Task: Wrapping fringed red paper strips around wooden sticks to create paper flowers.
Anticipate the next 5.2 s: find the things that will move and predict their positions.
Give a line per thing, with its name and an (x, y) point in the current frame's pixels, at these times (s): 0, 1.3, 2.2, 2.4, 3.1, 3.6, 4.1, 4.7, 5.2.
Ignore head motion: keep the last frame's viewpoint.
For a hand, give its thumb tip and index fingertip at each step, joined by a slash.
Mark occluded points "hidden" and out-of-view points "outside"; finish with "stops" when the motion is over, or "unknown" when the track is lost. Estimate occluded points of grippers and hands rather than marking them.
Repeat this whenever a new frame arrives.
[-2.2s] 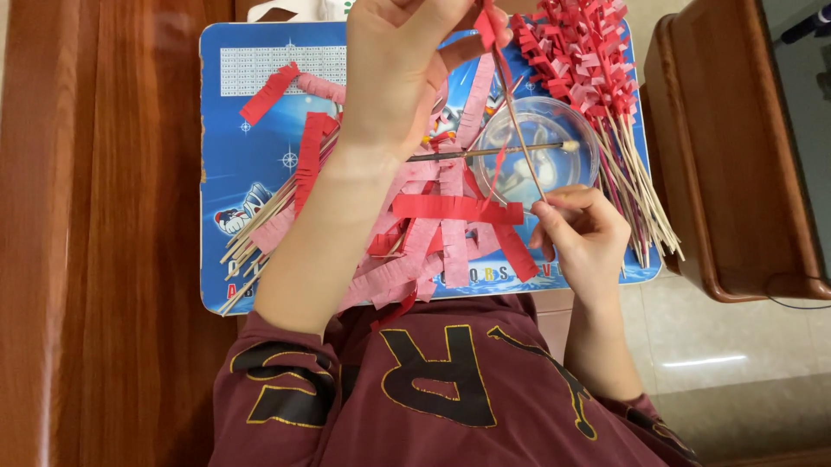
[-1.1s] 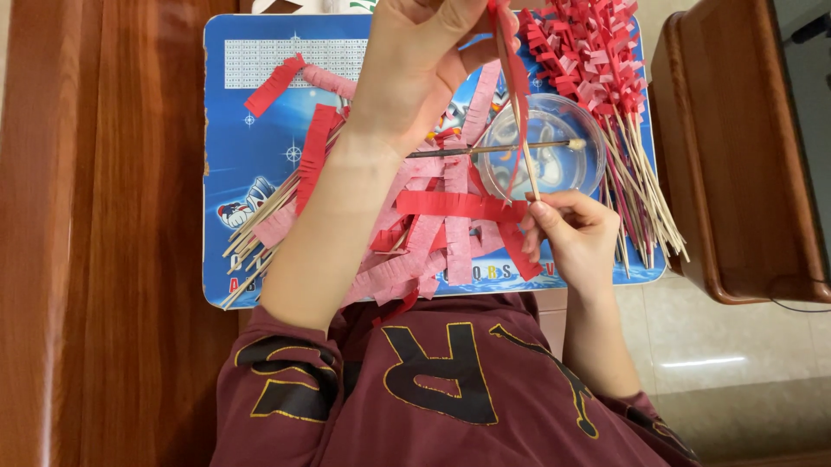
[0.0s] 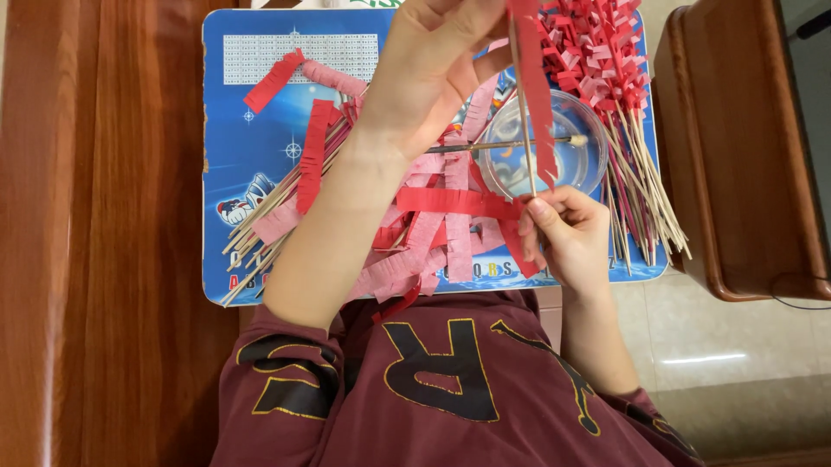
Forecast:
wooden flower stick: (525, 127) (534, 127) (531, 128) (527, 128) (545, 129) (542, 130) (548, 131) (548, 133) (557, 139)
fringed red paper strip: (534, 78) (559, 83) (548, 65) (540, 78) (567, 91) (570, 86) (577, 87) (564, 83) (577, 92)
left hand: (473, 3)/(499, 1) (526, 30)/(537, 10) (527, 36)/(555, 29) (529, 27)/(549, 18) (535, 54)/(561, 48) (551, 53)/(564, 38) (553, 67)/(569, 48) (546, 71)/(564, 66) (554, 101)/(572, 90)
right hand: (537, 202)/(529, 206) (543, 196)/(527, 207) (531, 211)/(508, 220) (518, 209)/(503, 197) (535, 210)/(510, 209) (523, 210)/(508, 196) (533, 205)/(510, 197) (543, 204)/(515, 197) (560, 204)/(529, 197)

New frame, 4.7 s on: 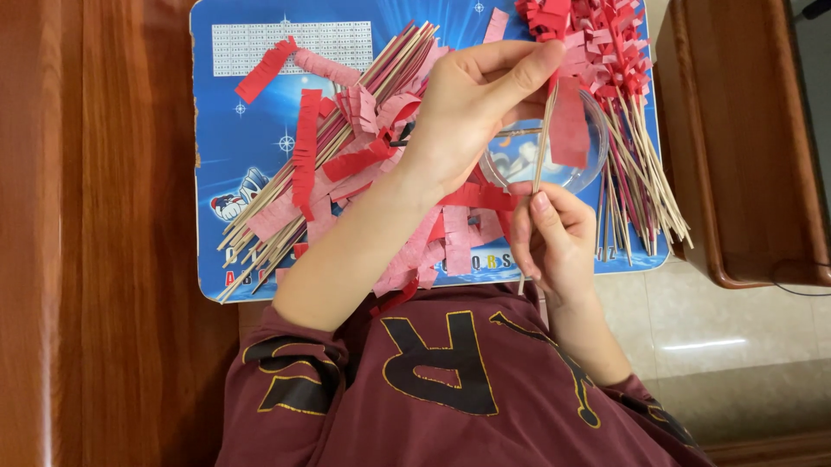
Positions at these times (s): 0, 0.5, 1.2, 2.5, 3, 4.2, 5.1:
wooden flower stick: (547, 123) (556, 129) (536, 132) (538, 135) (536, 139) (552, 131) (558, 139)
fringed red paper strip: (562, 71) (576, 81) (546, 72) (537, 76) (530, 75) (547, 65) (565, 65)
left hand: (544, 59)/(562, 53) (552, 90)/(571, 78) (533, 83)/(545, 71) (523, 95)/(537, 95) (519, 88)/(531, 86) (538, 106)/(564, 95) (548, 121)/(570, 114)
right hand: (542, 196)/(513, 189) (558, 196)/(528, 190) (571, 149)/(560, 134) (599, 150)/(565, 136) (580, 174)/(556, 147) (560, 185)/(553, 160) (553, 187)/(549, 161)

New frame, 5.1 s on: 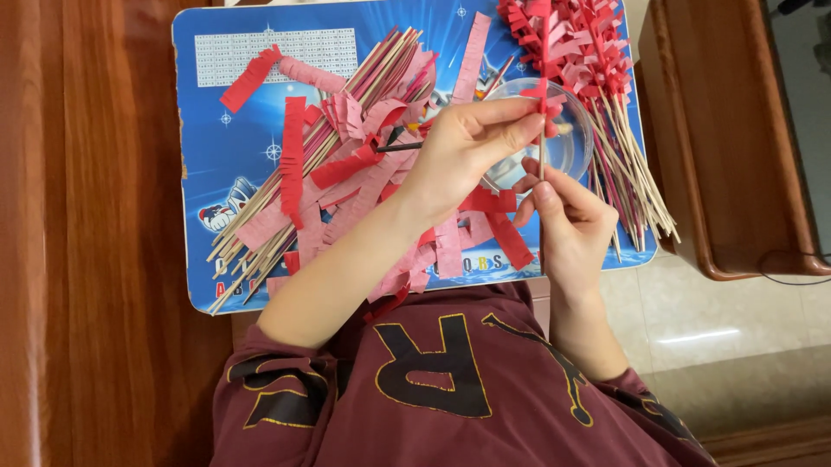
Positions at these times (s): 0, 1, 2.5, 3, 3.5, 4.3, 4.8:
wooden flower stick: (541, 140) (538, 141) (542, 144) (542, 144) (553, 144) (508, 123) (516, 117)
fringed red paper strip: (545, 67) (550, 75) (572, 82) (579, 75) (590, 72) (480, 46) (498, 45)
left hand: (531, 123)/(552, 115) (538, 145)/(546, 133) (545, 163)/(541, 146) (545, 165)/(526, 139) (545, 163)/(521, 126) (480, 56)/(479, 29) (488, 76)/(499, 54)
right hand: (539, 187)/(534, 162) (618, 164)/(591, 124) (566, 141)/(550, 127) (559, 137)/(554, 130) (546, 153)/(557, 140) (517, 167)/(514, 160) (522, 163)/(510, 165)

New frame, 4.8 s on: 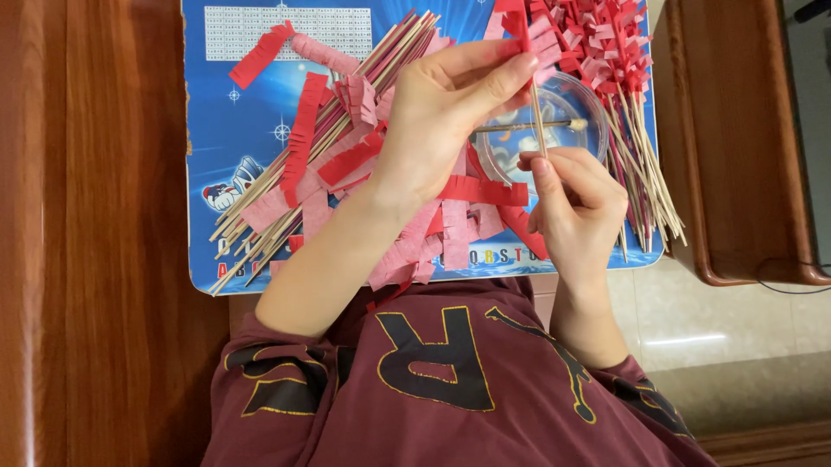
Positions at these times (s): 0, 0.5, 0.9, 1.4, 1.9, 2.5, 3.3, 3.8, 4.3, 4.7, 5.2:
wooden flower stick: (536, 114) (536, 115) (534, 125) (530, 118) (537, 136) (537, 151) (543, 154) (537, 151) (538, 141) stops
fringed red paper strip: (525, 39) (521, 41) (521, 49) (521, 37) (506, 21) (515, 48) (505, 54) (512, 53) (522, 53) stops
left hand: (513, 70)/(524, 49) (513, 71)/(523, 46) (515, 80)/(527, 63) (520, 92)/(526, 76) (520, 97)/(536, 81) (529, 106)/(534, 59) (523, 128)/(539, 98) (527, 117)/(526, 116) (530, 108)/(525, 104) stops
right hand: (539, 161)/(526, 162) (537, 156)/(540, 145) (539, 174)/(531, 157) (534, 168)/(573, 109) (545, 180)/(555, 137) (547, 186)/(556, 142) (570, 187)/(571, 153) (556, 186)/(551, 174) (537, 184)/(533, 166) (521, 188)/(515, 179) (526, 184)/(517, 181)

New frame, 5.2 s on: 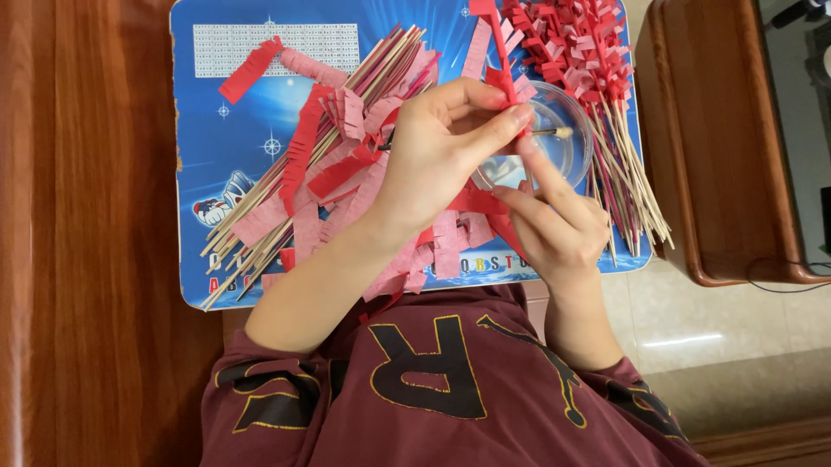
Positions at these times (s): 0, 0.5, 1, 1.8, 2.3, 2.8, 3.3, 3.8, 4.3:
wooden flower stick: (523, 149) (518, 137) (531, 148) (511, 145) (506, 141) (506, 135) (501, 138) (503, 140) (499, 146)
fringed red paper strip: (504, 62) (496, 56) (523, 68) (503, 50) (498, 25) (488, 22) (471, 22) (482, 23) (484, 27)
left hand: (515, 117)/(507, 112) (508, 104)/(507, 96) (523, 140)/(535, 123) (507, 128)/(521, 120) (505, 147)/(519, 139) (506, 139)/(518, 135) (505, 150)/(512, 141) (505, 161)/(516, 153) (502, 167)/(515, 157)
right hand: (513, 191)/(504, 188) (519, 180)/(531, 160) (525, 179)/(536, 163) (514, 197)/(521, 184) (514, 208)/(504, 193) (515, 196)/(516, 184) (508, 198)/(518, 179) (514, 204)/(501, 198) (518, 212)/(500, 199)

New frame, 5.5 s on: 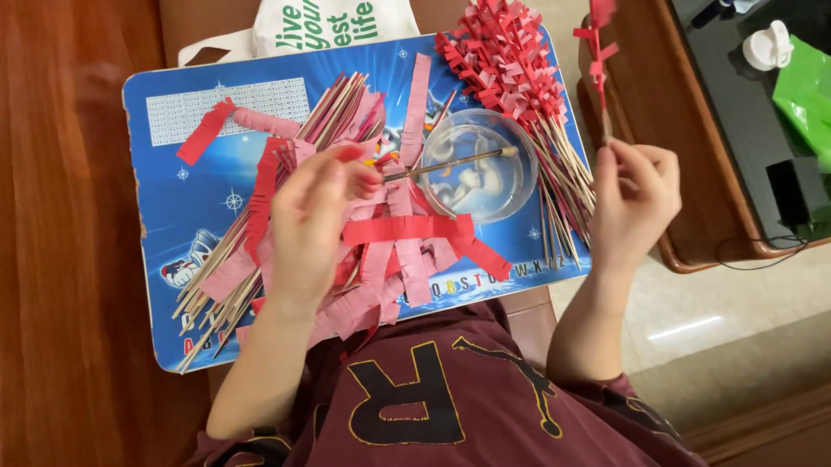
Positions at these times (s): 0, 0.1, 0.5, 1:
wooden flower stick: (605, 117) (600, 114) (543, 122) hidden
fringed red paper strip: (597, 45) (585, 43) (515, 59) hidden
left hand: (343, 173)/(360, 149) (316, 169)/(338, 151) (300, 173)/(324, 158) (253, 186)/(273, 169)
right hand: (603, 153)/(604, 147) (609, 144)/(615, 136) (562, 150)/(574, 135) (570, 148)/(578, 141)

